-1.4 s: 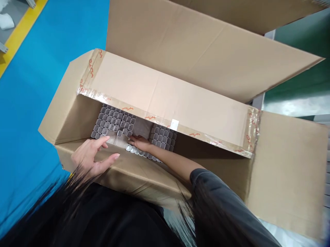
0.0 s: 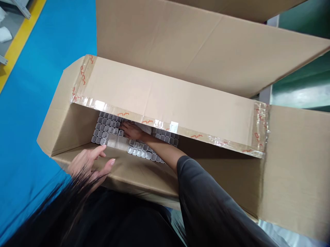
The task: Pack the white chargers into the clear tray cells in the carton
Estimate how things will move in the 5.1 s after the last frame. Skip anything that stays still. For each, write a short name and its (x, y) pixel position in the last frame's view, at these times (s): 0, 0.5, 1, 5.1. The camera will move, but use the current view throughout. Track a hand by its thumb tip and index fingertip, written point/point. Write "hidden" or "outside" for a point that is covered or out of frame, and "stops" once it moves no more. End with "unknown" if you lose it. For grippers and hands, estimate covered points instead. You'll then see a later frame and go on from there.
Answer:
left hand: (108, 155)/(104, 145) (110, 157)/(105, 146) (109, 154)/(106, 144) outside

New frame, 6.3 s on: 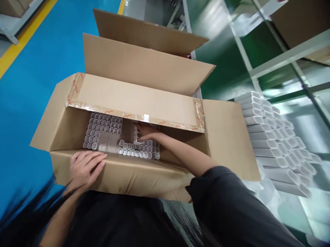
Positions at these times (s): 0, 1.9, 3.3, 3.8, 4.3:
right hand: (138, 140)/(131, 127) (121, 143)/(117, 144) (114, 136)/(107, 135) unknown

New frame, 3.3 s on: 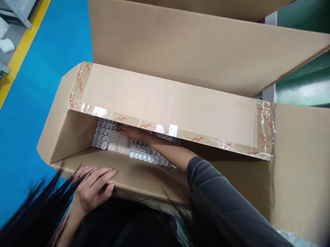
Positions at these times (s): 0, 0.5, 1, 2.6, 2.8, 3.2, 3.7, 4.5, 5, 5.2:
row of white chargers: hidden hidden (114, 132) outside hidden outside outside outside outside hidden

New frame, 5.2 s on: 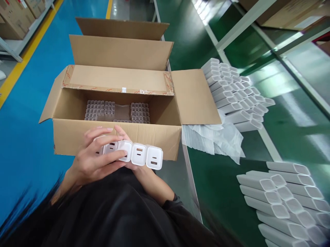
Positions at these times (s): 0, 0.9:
left hand: (122, 157)/(124, 152) (122, 157)/(127, 160)

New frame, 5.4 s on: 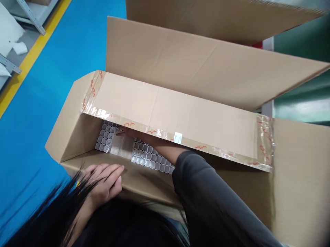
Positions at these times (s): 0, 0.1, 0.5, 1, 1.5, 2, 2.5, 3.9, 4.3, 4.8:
row of white chargers: hidden (118, 131) (166, 192) outside outside outside outside outside outside outside
left hand: (118, 174)/(123, 166) (116, 173)/(123, 166) (115, 193)/(109, 176) outside unknown

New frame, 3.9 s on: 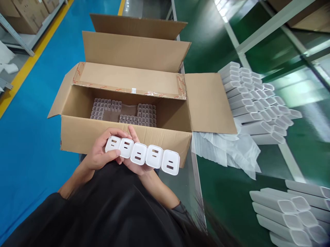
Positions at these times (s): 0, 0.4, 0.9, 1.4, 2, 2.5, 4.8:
row of white chargers: (139, 154) (137, 157) (133, 157) (131, 156) (131, 155) (130, 154) hidden
left hand: (121, 153)/(124, 137) (128, 155)/(130, 142) (134, 166)/(139, 151) (130, 164)/(138, 162) (129, 162)/(136, 165) (129, 162)/(132, 165) (100, 119)/(102, 117)
right hand: (148, 146)/(127, 125) (137, 148)/(124, 127) (131, 148)/(122, 128) (129, 145)/(122, 128) (132, 146)/(122, 129) (134, 147)/(120, 129) unknown

